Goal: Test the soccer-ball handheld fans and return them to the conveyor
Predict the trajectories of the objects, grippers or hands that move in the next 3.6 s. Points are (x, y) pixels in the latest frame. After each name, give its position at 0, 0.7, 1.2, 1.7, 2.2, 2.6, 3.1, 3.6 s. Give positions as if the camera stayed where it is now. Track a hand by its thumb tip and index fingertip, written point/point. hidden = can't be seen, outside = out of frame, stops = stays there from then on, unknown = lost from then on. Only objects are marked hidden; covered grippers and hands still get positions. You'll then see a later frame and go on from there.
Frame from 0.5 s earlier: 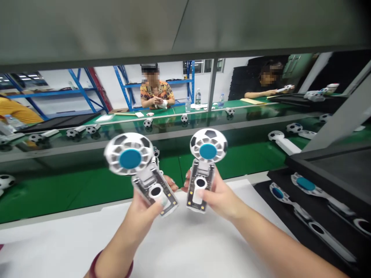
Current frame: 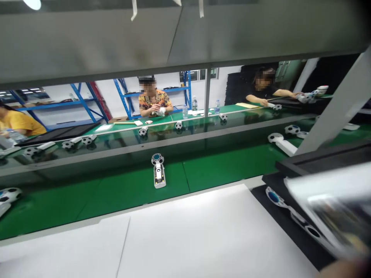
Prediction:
soccer-ball handheld fan: (141, 174) (144, 167) (158, 166) stops
soccer-ball handheld fan: (205, 167) (217, 156) (257, 155) stops
soccer-ball handheld fan: (159, 171) (159, 171) (173, 164) (194, 183) (188, 195) stops

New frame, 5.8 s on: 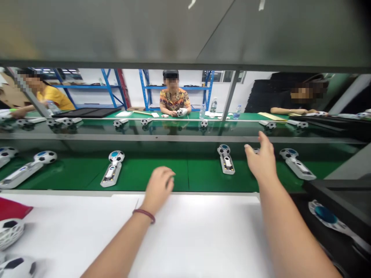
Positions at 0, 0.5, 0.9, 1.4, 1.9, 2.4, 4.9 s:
soccer-ball handheld fan: (256, 158) (264, 164) stops
soccer-ball handheld fan: (112, 168) (122, 164) (189, 175) (186, 183) (189, 186) (189, 187) (226, 160)
left hand: (173, 178)/(176, 175) (123, 172)/(111, 163) (190, 196)/(183, 173) (190, 190)/(184, 176) (193, 195)/(189, 178) (192, 195)/(190, 178) (190, 192)/(193, 191)
right hand: (247, 145)/(260, 131) (202, 155)/(202, 144) (205, 151)/(202, 150) (186, 165)/(189, 155) (185, 178)/(180, 178) (186, 177)/(181, 177) (227, 159)/(237, 149)

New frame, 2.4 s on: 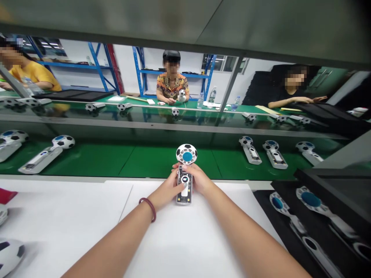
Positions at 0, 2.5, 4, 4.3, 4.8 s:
soccer-ball handheld fan: (185, 175) (222, 150) (276, 145) stops
soccer-ball handheld fan: (46, 154) (46, 154) (92, 134) (174, 131) hidden
soccer-ball handheld fan: (10, 145) (10, 145) (63, 136) hidden hidden
left hand: (187, 183)/(186, 167) (185, 180)/(188, 179) (106, 137)/(109, 142) (167, 158)/(166, 154) (179, 164)/(140, 131)
right hand: (182, 165)/(177, 165) (222, 149)/(234, 140) (194, 158)/(196, 148) (179, 151)/(182, 141) (194, 149)/(192, 140)

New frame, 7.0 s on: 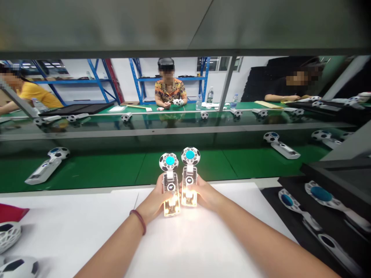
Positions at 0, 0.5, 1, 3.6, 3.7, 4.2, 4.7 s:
soccer-ball handheld fan: (190, 177) (190, 176) (190, 176) (290, 134) (234, 139) (211, 146) (242, 147)
soccer-ball handheld fan: (170, 183) (171, 183) (171, 183) (138, 133) (163, 146) (187, 145) (187, 145)
soccer-ball handheld fan: (48, 165) (48, 165) (48, 165) (48, 165) (48, 165) (48, 165) (126, 150)
left hand: (177, 191)/(173, 174) (177, 190)/(173, 173) (177, 190)/(172, 174) (152, 145)/(144, 131) (171, 150)/(166, 141) (144, 158)/(144, 151) (135, 159)/(119, 152)
right hand: (185, 186)/(185, 174) (185, 186)/(185, 174) (186, 188)/(185, 173) (259, 132)/(257, 125) (217, 142)/(219, 137) (205, 154)/(207, 145) (178, 172)/(175, 158)

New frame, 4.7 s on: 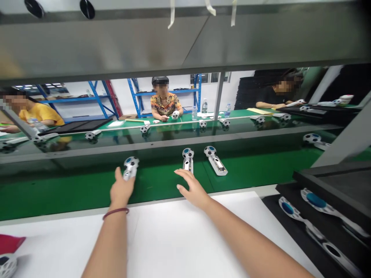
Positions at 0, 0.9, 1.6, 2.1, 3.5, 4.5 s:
soccer-ball handheld fan: (129, 169) (198, 200) (205, 199) (202, 198) (199, 199) (197, 199)
left hand: (136, 175)/(121, 169) (195, 201)/(188, 186) (194, 201)/(187, 185) (195, 204)/(188, 184) (195, 202)/(190, 184) (195, 206)/(189, 185)
right hand: (180, 186)/(175, 172) (187, 172)/(189, 159) (183, 182)/(185, 170) (183, 182)/(185, 172) (184, 183)/(180, 185) (184, 183)/(179, 187)

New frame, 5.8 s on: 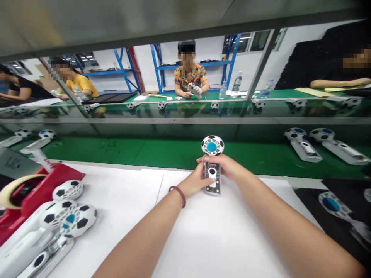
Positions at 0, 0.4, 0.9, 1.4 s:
soccer-ball handheld fan: (212, 164) (218, 157) (224, 149) (231, 140)
left hand: (217, 180)/(212, 159) (214, 172)/(215, 169) stops

